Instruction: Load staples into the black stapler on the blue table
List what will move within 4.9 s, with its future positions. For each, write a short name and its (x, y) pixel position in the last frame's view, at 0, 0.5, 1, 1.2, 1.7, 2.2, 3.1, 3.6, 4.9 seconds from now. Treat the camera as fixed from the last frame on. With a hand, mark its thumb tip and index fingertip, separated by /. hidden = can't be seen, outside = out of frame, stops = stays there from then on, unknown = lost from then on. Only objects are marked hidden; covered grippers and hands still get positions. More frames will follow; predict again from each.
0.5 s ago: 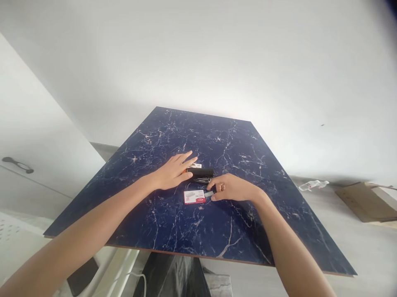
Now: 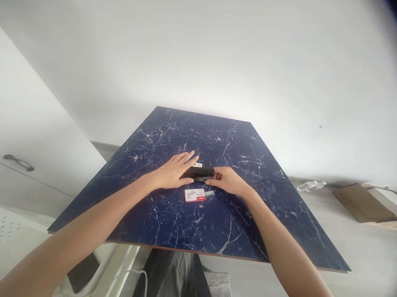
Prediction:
silver strip of staples: (210, 193) (210, 193) (212, 186) (227, 162) (217, 172) (221, 163) (213, 173) (212, 170) (215, 175)
left hand: (193, 181)/(199, 158) (192, 179)/(194, 167) (193, 179)/(192, 168) (193, 179)/(192, 167) (193, 178)/(192, 167) (193, 178)/(193, 167) (202, 183)/(212, 168) (199, 180)/(210, 174) (196, 174)/(203, 167)
right hand: (207, 182)/(209, 181) (226, 190)/(225, 188) (217, 189)/(220, 190) (228, 168)/(229, 169) (220, 176)/(220, 174) (224, 167)/(223, 165) (214, 174)/(212, 170) (213, 171)/(210, 166) (215, 179)/(216, 178)

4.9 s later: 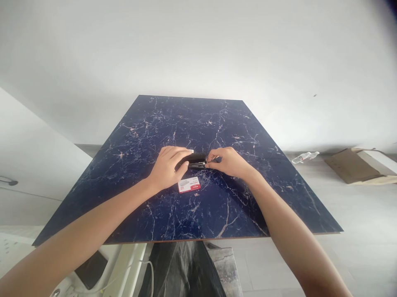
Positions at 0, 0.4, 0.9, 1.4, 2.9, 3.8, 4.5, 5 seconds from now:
silver strip of staples: (207, 160) (207, 161) (208, 161) (211, 155) (197, 168) (208, 161) (207, 163) (201, 169)
left hand: (186, 162)/(193, 154) (183, 159)/(188, 153) (184, 159)/(188, 155) (186, 162)/(191, 156) (194, 170)/(197, 170) (187, 162)/(190, 163) (187, 163)/(191, 155) (195, 174)/(201, 168)
right hand: (208, 165)/(209, 164) (209, 165)/(212, 163) (209, 164)/(210, 163) (212, 156)/(215, 155) (201, 170)/(198, 169) (213, 163)/(210, 163) (212, 162)/(209, 163) (205, 170)/(202, 168)

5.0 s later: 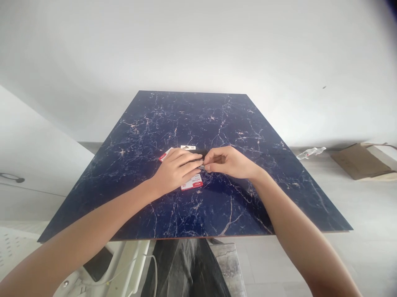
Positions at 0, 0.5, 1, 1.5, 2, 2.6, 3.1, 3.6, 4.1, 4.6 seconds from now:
black stapler with orange button: (196, 153) (196, 153) (196, 156) (193, 155) (191, 155) (204, 154) stops
silver strip of staples: (203, 166) (198, 163) (210, 158) (210, 159) hidden hidden hidden hidden hidden hidden
red and white staple box: (192, 182) (192, 182) (192, 182) (192, 182) (192, 182) (194, 183) (193, 177) (193, 177) (198, 179) (196, 172)
red and white staple box: (166, 154) (166, 154) (166, 154) (166, 154) (166, 154) (166, 154) (170, 155) (192, 172) (199, 174) (197, 164)
left hand: (197, 171)/(204, 165) (196, 165)/(198, 162) (187, 158)/(190, 155) (186, 158)/(189, 149) (182, 165)/(177, 159) (200, 191)/(201, 179) (175, 164)/(179, 155) (182, 178)/(196, 165) (200, 186)/(204, 163) (187, 153)/(192, 144)
right hand: (208, 167)/(205, 165) (206, 165)/(200, 165) (218, 159)/(214, 160) (220, 159)/(218, 160) (211, 166)/(212, 165) (220, 153)/(219, 154) (218, 155)/(216, 156) (218, 155)/(215, 155) (218, 156)/(215, 157) (217, 159)/(214, 161)

